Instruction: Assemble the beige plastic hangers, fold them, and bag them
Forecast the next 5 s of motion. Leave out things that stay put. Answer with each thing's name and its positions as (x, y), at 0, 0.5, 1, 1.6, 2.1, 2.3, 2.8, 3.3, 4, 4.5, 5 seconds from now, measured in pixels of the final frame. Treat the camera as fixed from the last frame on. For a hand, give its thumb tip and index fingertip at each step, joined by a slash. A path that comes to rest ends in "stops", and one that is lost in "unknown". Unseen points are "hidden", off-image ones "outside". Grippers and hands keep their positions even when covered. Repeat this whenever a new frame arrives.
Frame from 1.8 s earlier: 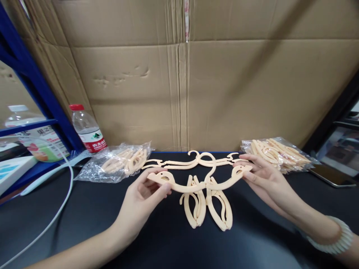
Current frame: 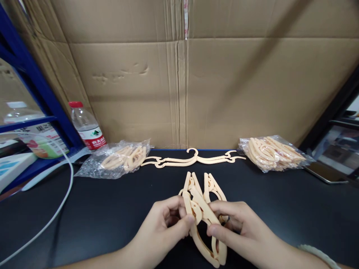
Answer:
beige folding hanger: (205, 226) (213, 228) (236, 191) (236, 193) (233, 194) stops
beige folding hanger: (195, 161) (195, 161) (195, 161) (195, 161) (195, 161) (195, 161) (199, 164) (203, 150) (194, 157) (191, 161) (188, 161)
beige folding hanger: (192, 184) (192, 184) (193, 197) (193, 195) (189, 195) stops
left hand: (199, 214)/(192, 225) (204, 217)/(201, 219) (185, 215)/(197, 201) (188, 237)/(205, 213) (187, 228)/(199, 192) (173, 186)/(178, 170) (170, 182)/(175, 169) (169, 181)/(173, 176) (173, 179)/(172, 166) (169, 177)/(173, 172) (170, 178)/(173, 173)
right hand: (206, 228)/(204, 233) (206, 215)/(213, 224) (229, 175)/(235, 182) (247, 214)/(225, 179) (239, 183)/(227, 171) (239, 166)/(229, 157) (233, 168)/(231, 169) (239, 160)/(239, 162) (236, 168)/(233, 166) (248, 166)/(234, 161) (238, 172)/(229, 168)

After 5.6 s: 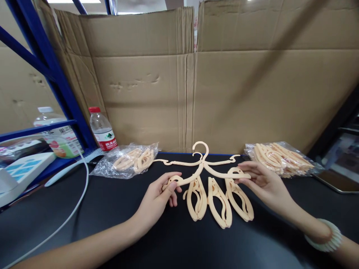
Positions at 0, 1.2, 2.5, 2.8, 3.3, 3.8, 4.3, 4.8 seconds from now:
beige folding hanger: (240, 200) (240, 200) (240, 200) (231, 184) (234, 185) (233, 183) (235, 185) (236, 186)
beige folding hanger: (202, 165) (214, 221) (177, 194) (177, 186) (182, 181) stops
beige folding hanger: (196, 199) (196, 199) (196, 199) (198, 198) (201, 191) stops
beige folding hanger: (219, 203) (219, 203) (219, 203) (219, 202) (216, 191) (215, 188) (216, 185) (217, 185)
left hand: (180, 180)/(182, 176) (201, 202)/(197, 212) (179, 173)/(177, 172) (199, 231)/(201, 194) (205, 233)/(202, 189) (203, 229)/(203, 192) (202, 230)/(204, 194) (203, 230)/(206, 194)
right hand: (241, 178)/(238, 168) (231, 225)/(212, 215) (236, 185)/(229, 188) (226, 227)/(212, 193) (217, 230)/(209, 189) (218, 220)/(206, 188) (213, 235)/(202, 202) (214, 233)/(201, 201)

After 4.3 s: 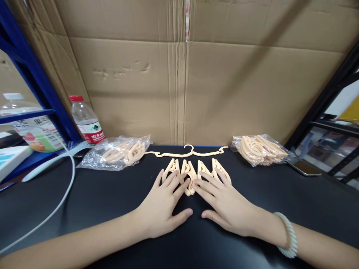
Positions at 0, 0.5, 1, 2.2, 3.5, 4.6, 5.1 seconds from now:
beige folding hanger: (192, 152) (192, 152) (192, 152) (192, 153) (191, 156) (193, 160) (197, 179)
left hand: (191, 212)/(194, 181) (192, 212)/(195, 182) (192, 204)/(192, 172) (163, 158)/(165, 158) (173, 176)/(168, 153) (164, 162)/(165, 168) (168, 164)/(165, 169)
right hand: (200, 215)/(191, 188) (202, 214)/(191, 188) (202, 213)/(189, 188) (220, 151)/(214, 148) (230, 159)/(226, 160) (232, 162)/(223, 162) (227, 165)/(223, 155)

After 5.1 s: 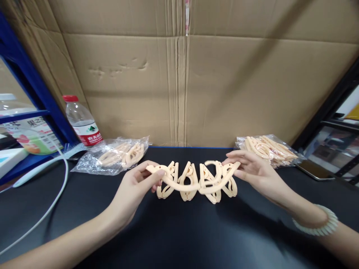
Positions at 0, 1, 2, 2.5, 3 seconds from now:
beige folding hanger: (199, 187) (195, 213) (192, 224) (146, 182) (150, 183)
left hand: (167, 170)/(163, 175) (187, 197)/(180, 209) (188, 196)/(186, 202) (156, 161)/(147, 170) (158, 164)/(159, 161)
right hand: (232, 171)/(228, 159) (213, 213)/(197, 203) (216, 243)/(198, 220) (221, 194)/(212, 186) (224, 179)/(216, 175)

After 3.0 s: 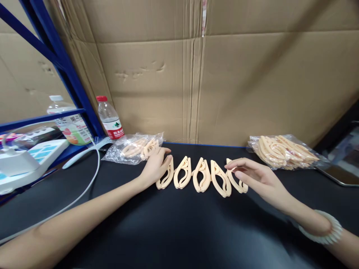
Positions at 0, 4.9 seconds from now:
beige folding hanger: (237, 177) (255, 165)
beige folding hanger: (165, 173) (182, 149)
left hand: (172, 157)/(173, 154) (197, 203)/(211, 198)
right hand: (235, 172)/(227, 169) (270, 91)/(259, 94)

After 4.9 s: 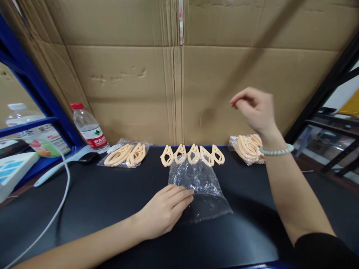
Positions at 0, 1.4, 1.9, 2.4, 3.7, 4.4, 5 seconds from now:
beige folding hanger: (218, 155) (218, 155) (218, 155) (218, 155) (230, 175) (240, 198) (225, 191)
left hand: (183, 206)/(195, 199) (184, 208)/(199, 203) (184, 208)/(199, 204) (183, 210)/(198, 205) stops

